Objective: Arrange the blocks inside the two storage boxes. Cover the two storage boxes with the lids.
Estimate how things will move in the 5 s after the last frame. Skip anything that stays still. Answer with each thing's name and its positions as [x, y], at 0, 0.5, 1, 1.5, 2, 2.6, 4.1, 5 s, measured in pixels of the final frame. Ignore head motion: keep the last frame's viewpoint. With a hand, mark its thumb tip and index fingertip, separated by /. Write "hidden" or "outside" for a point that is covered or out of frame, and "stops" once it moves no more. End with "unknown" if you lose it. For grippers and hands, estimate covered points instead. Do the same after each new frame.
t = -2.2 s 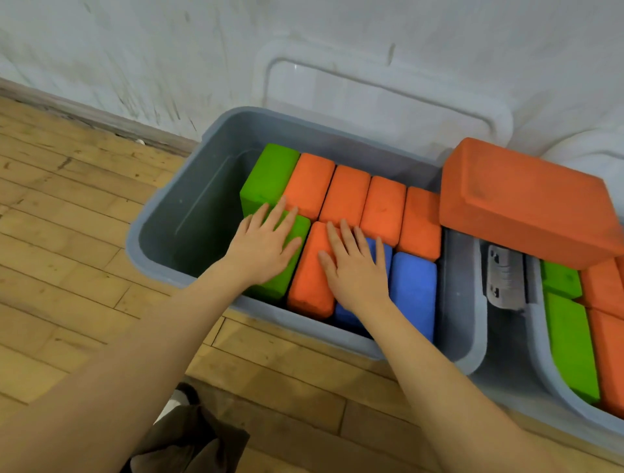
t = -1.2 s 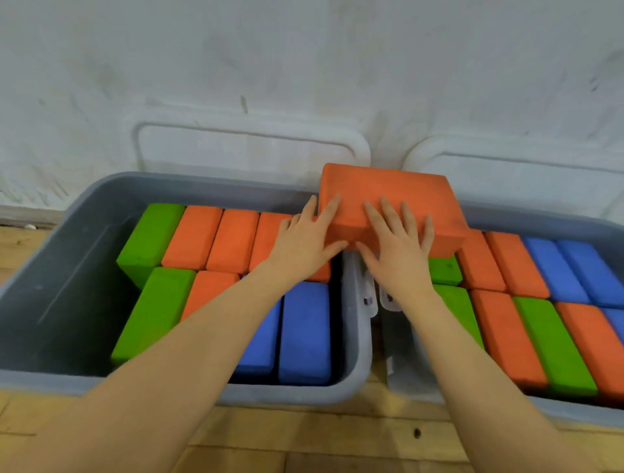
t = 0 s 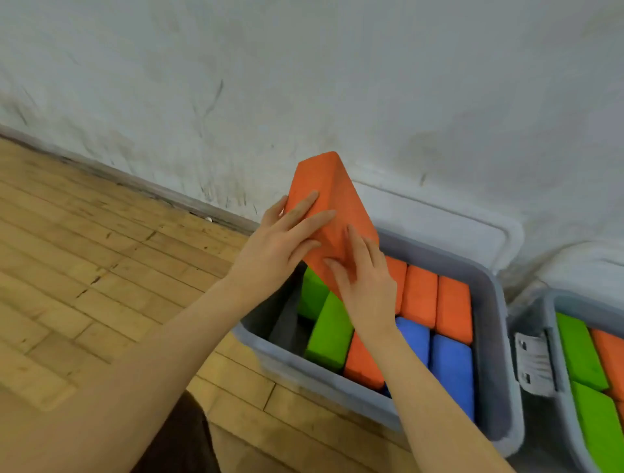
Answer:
orange foam block: [330, 215] [267, 237] [267, 261] [283, 287] [295, 308] [295, 308] [316, 274] [316, 274]
white plastic box lid: [434, 222] [434, 222] [434, 222] [434, 222] [434, 222] [434, 222] [434, 222] [415, 188]
left hand: [316, 235]/[328, 208] [271, 253]/[276, 207] [282, 267]/[286, 230] [289, 295]/[292, 286] [332, 273]/[327, 254] [326, 280]/[332, 258] [399, 206]/[401, 179] [403, 141]/[405, 125]
right hand: [331, 257]/[347, 225] [270, 273]/[311, 232] [283, 288]/[308, 238] [295, 320]/[321, 284] [339, 293]/[351, 276] [337, 292]/[347, 279] [426, 227]/[443, 198] [463, 173]/[470, 146]

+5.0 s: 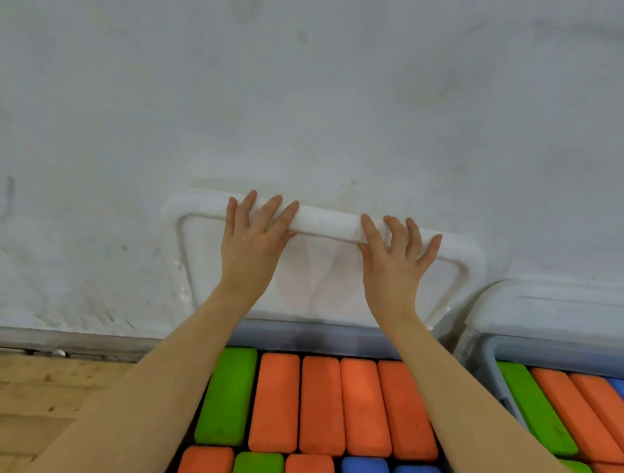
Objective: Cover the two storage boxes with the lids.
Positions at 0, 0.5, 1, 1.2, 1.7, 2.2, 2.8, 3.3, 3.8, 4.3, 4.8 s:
white plastic box lid: [322, 273] [298, 248] [310, 429] [316, 459] outside [304, 469] outside outside outside outside outside
left hand: [291, 221]/[288, 200] [262, 79]/[262, 42] [284, 271]/[288, 257] [295, 309]/[295, 300] [298, 352]/[292, 326] [290, 370]/[285, 338] [144, 433]/[111, 399] [128, 451]/[114, 406] [126, 441]/[127, 399] [344, 430]/[335, 401] [462, 442]/[445, 398]
right hand: [371, 243]/[370, 214] [418, 149]/[424, 76] [376, 282]/[374, 260] [374, 318]/[369, 295] [328, 391]/[343, 353] [323, 378]/[335, 345] [181, 429]/[194, 382] [173, 435]/[186, 389] [181, 427]/[191, 389] [428, 426]/[435, 399] [475, 429]/[479, 386]

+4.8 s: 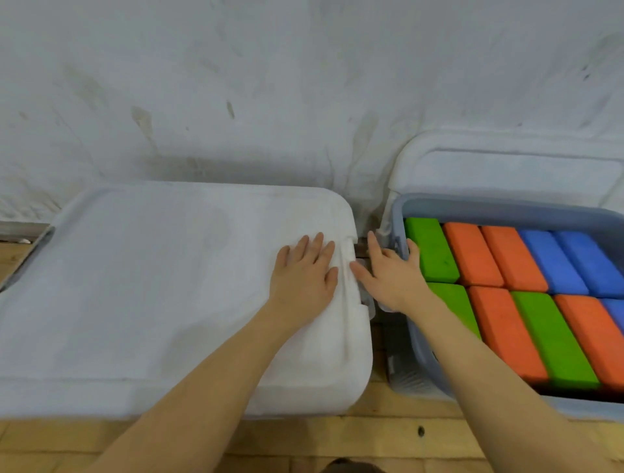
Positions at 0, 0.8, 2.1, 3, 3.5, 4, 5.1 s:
white plastic box lid: [175, 293] [158, 292] [226, 242] stops
white plastic box lid: [512, 171] [512, 171] [512, 171] [530, 173] [544, 164] outside [610, 317]
left hand: [335, 264]/[331, 235] [306, 272]/[307, 242] [288, 198]/[297, 179] [492, 168]/[493, 137] [515, 137]/[516, 115] outside [562, 172]/[536, 166]
right hand: [352, 256]/[371, 229] [321, 265]/[345, 241] [353, 205]/[357, 196] [525, 171]/[546, 136] [556, 147]/[572, 123] outside [601, 175]/[586, 160]

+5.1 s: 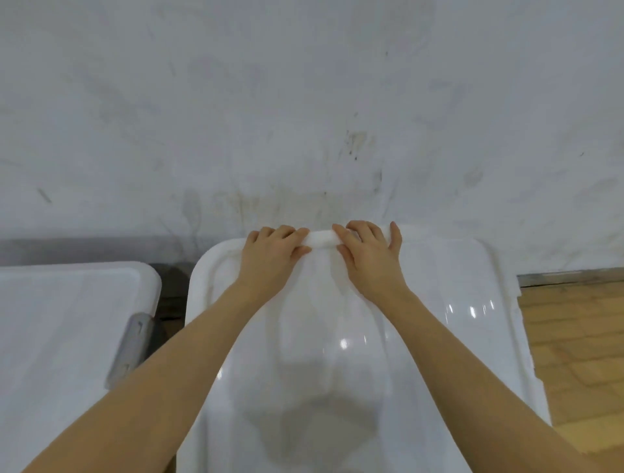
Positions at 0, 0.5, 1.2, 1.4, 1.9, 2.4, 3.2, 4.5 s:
white plastic box lid: [356, 366] [361, 370] [352, 349] [350, 345] [342, 350] [339, 348] [361, 355] [335, 354]
left hand: [307, 245]/[301, 238] [302, 267]/[296, 260] [274, 294]/[261, 271] [237, 321]/[219, 297] [231, 340]/[203, 316] [222, 333]/[204, 308] [254, 321]/[243, 301] [445, 332]/[432, 298]
right hand: [343, 244]/[338, 230] [329, 298]/[334, 274] [316, 295]/[319, 276] [283, 319]/[283, 295] [248, 340]/[252, 313] [249, 339]/[253, 313] [304, 318]/[298, 299] [461, 316]/[466, 297]

